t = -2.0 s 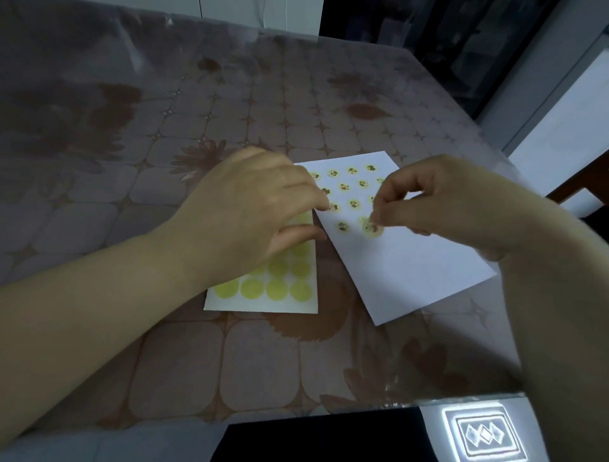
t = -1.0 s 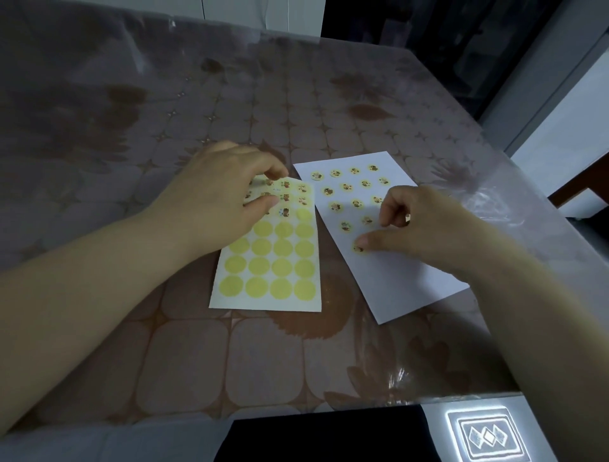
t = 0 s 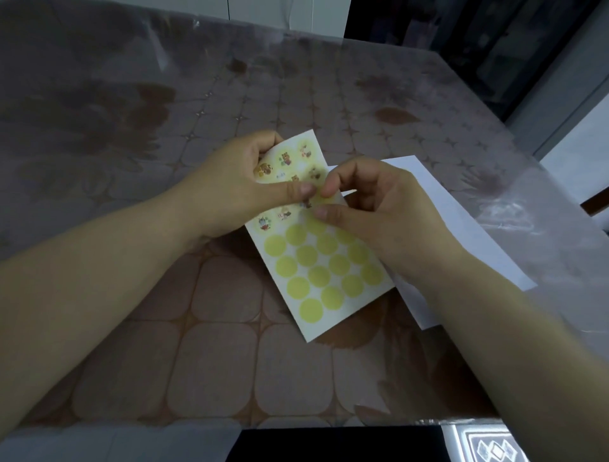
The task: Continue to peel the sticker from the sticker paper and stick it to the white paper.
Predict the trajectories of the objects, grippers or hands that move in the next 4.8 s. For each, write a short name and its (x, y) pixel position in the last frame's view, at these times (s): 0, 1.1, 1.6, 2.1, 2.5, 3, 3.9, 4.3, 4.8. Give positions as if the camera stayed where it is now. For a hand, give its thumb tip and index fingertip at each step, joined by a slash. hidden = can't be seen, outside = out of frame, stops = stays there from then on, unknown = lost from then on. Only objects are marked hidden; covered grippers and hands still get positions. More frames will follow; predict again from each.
yellow sticker sheet: (309, 238) (316, 238) (317, 234) (312, 241) (311, 257) (315, 263) (333, 270) stops
round cartoon sticker: (306, 204) hidden hidden (310, 204) (311, 222) (315, 228) (425, 250) (420, 249) (416, 249)
round cartoon sticker: (285, 213) (291, 214) (293, 212) (288, 216) (290, 230) (294, 236) hidden hidden hidden
round cartoon sticker: (265, 224) (272, 225) (274, 223) (271, 224) (272, 239) (276, 245) (289, 251) stops
left hand: (324, 189)/(303, 170) (322, 189)/(320, 160) (311, 182)/(318, 159) (310, 190)/(309, 168) (311, 202)/(317, 183) (323, 219)/(323, 189) (341, 250)/(355, 178) (332, 242)/(349, 174) (331, 244)/(354, 179)
right hand: (308, 210)/(323, 198) (307, 192)/(308, 178) (307, 193)/(307, 190) (307, 202)/(303, 189) (302, 226)/(303, 220) (312, 227)/(315, 224) (416, 246)/(418, 248) (412, 238)/(413, 243) (404, 245)/(428, 227)

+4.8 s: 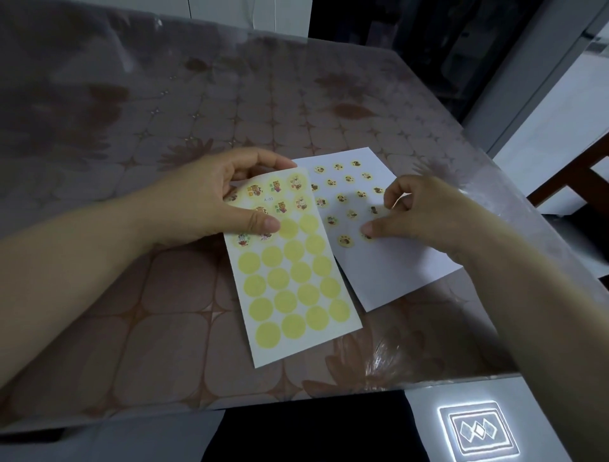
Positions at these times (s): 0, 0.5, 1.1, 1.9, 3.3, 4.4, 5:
yellow sticker sheet: (285, 259) (296, 242) (288, 218) (289, 226) (284, 222) (297, 217) (293, 222)
round cartoon sticker: hidden (272, 210) (278, 187) hidden hidden hidden hidden
round cartoon sticker: (244, 240) (248, 216) hidden hidden hidden hidden (276, 177)
round cartoon sticker: hidden hidden (250, 162) (260, 181) hidden (289, 149) (279, 154)
round cartoon sticker: hidden hidden (275, 163) hidden hidden hidden (302, 161)
left hand: (279, 231)/(300, 169) (280, 204)/(277, 140) (270, 174)/(282, 159) (281, 195)/(262, 130) (284, 181)/(282, 106) (294, 177)/(282, 67) (271, 152)/(258, 66)
right hand: (356, 231)/(378, 213) (281, 190)/(302, 183) (280, 176)/(284, 162) (280, 184)/(278, 167) (297, 169)/(291, 160) (287, 161)/(288, 153) (273, 172)/(296, 148)

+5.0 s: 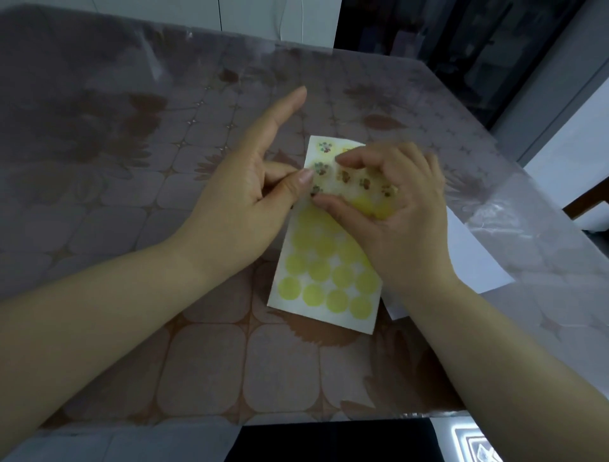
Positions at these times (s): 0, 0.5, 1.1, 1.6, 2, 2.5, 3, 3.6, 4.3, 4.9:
yellow sticker sheet: (331, 236) (330, 216) (323, 227) (324, 225) (322, 221) (325, 231) (312, 232) (317, 227) (307, 231) (304, 231)
round cartoon sticker: hidden (327, 183) (321, 190) (316, 192) (316, 194) (328, 186) (327, 192) (333, 188) (328, 191) (342, 199)
round cartoon sticker: (316, 191) (304, 181) hidden hidden hidden (305, 181) (310, 178) (316, 174) (303, 181) (296, 182)
round cartoon sticker: (321, 169) (304, 154) (297, 160) (290, 166) (289, 166) (305, 158) hidden hidden (310, 160) (302, 163)
round cartoon sticker: (344, 176) (329, 156) (319, 166) (318, 168) (318, 167) (328, 166) hidden hidden (327, 173) (318, 175)
left hand: (314, 167)/(305, 83) (298, 165)/(293, 72) (324, 176)/(303, 74) (316, 165)/(289, 81) (316, 167)/(285, 84) (332, 216)/(295, 106) (325, 196)/(303, 91) (326, 195)/(315, 84) (316, 205)/(325, 108) (314, 205)/(327, 140)
right hand: (315, 187)/(337, 162) (327, 190)/(353, 160) (322, 188)/(335, 167) (319, 179)/(319, 174) (318, 186)/(317, 185) (330, 189)/(330, 173) (323, 190)/(325, 177) (337, 183)/(335, 177) (327, 200)/(336, 182) (340, 191)/(345, 194)

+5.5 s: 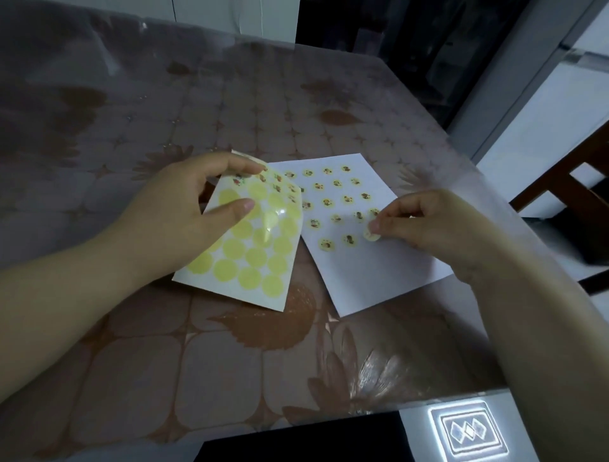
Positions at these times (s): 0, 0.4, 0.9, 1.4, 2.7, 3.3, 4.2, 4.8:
yellow sticker sheet: (253, 231) (252, 229) (255, 217) (263, 212) (276, 222) (280, 227) (289, 249) (271, 233)
white paper: (357, 227) (357, 227) (357, 227) (351, 237) (335, 298) stops
round cartoon sticker: (372, 233) (373, 234) (371, 238) (355, 254) stops
round cartoon sticker: (238, 180) (238, 178) (233, 172) (231, 168) hidden (246, 182) (250, 203) (386, 254)
round cartoon sticker: hidden hidden hidden (234, 152) (248, 162) hidden hidden (240, 178)
round cartoon sticker: hidden hidden hidden (255, 158) hidden hidden hidden (260, 183)
left hand: (260, 197)/(272, 171) (255, 194)/(268, 165) (248, 189)/(264, 159) (239, 190)/(242, 121) (249, 178)/(231, 89) (250, 171)/(215, 82) (257, 182)/(226, 97) (237, 175)/(201, 104)
right hand: (360, 228)/(368, 233) (364, 229)/(372, 232) (363, 232)/(385, 222) (334, 274)/(333, 201) (249, 176)/(250, 162) (252, 179)/(254, 156) (254, 196)/(253, 195) (379, 242)/(380, 245)

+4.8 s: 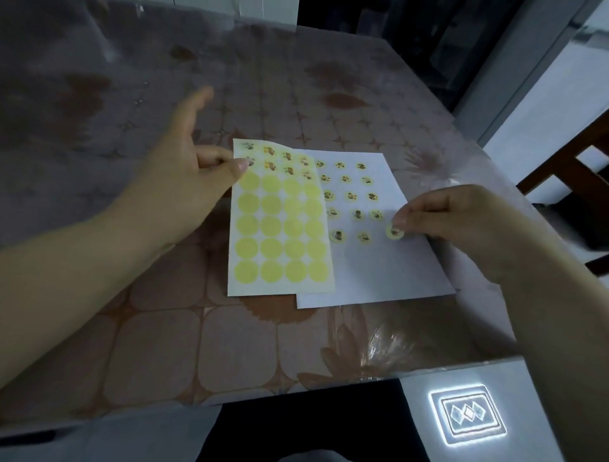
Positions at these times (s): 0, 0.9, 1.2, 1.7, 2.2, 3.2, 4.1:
yellow sticker sheet: (280, 215) (284, 214) (280, 221) (277, 217) (287, 228) (281, 228) (276, 238)
round cartoon sticker: (249, 161) (256, 165) (255, 165) (253, 166) (251, 167) (256, 164) (280, 142)
round cartoon sticker: (269, 166) (278, 168) hidden hidden hidden hidden (272, 182)
left hand: (246, 157)/(210, 86) (253, 167)/(226, 85) (253, 162)/(227, 79) (251, 141)/(239, 67) (246, 144)/(224, 74) (257, 150)/(237, 70) (245, 159)/(230, 95)
right hand: (386, 222)/(387, 225) (326, 177)/(343, 175) (248, 153)/(252, 139) (253, 157)/(252, 148) (257, 164)/(259, 160) (252, 162)/(256, 154) (279, 143)/(285, 143)

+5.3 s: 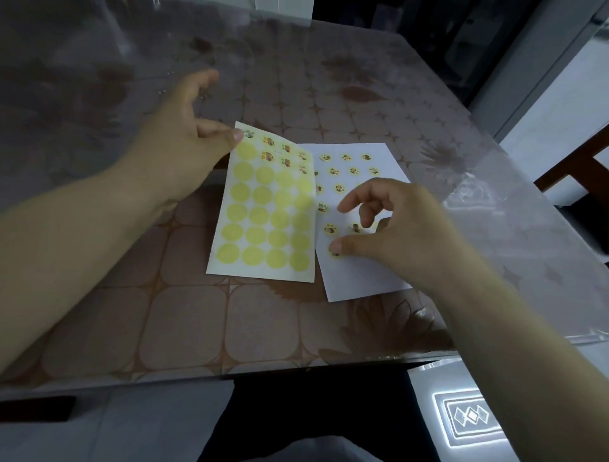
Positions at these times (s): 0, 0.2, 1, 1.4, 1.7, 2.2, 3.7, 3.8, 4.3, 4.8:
yellow sticker sheet: (269, 203) (273, 200) (279, 203) (272, 207) (271, 206) (271, 201) (263, 214) (266, 214) (272, 215) (272, 216)
round cartoon sticker: (267, 156) (268, 152) (276, 154) (268, 152) (270, 152) (270, 153) (340, 156) (368, 211) (366, 245) (363, 247)
left hand: (241, 130)/(220, 74) (240, 128)/(214, 67) (258, 130)/(245, 84) (263, 137)/(254, 96) (260, 131)/(252, 91) (261, 128)/(250, 89) (266, 148)/(248, 87) (263, 148)/(248, 88) (262, 150)/(250, 98) (265, 149)/(252, 97)
right hand: (322, 243)/(337, 214) (325, 237)/(336, 219) (270, 148)/(278, 116) (270, 149)/(270, 127) (270, 142)/(271, 133) (268, 141)/(269, 137) (332, 145)/(336, 147) (361, 207)/(354, 203) (359, 237)/(361, 239) (351, 244)/(360, 234)

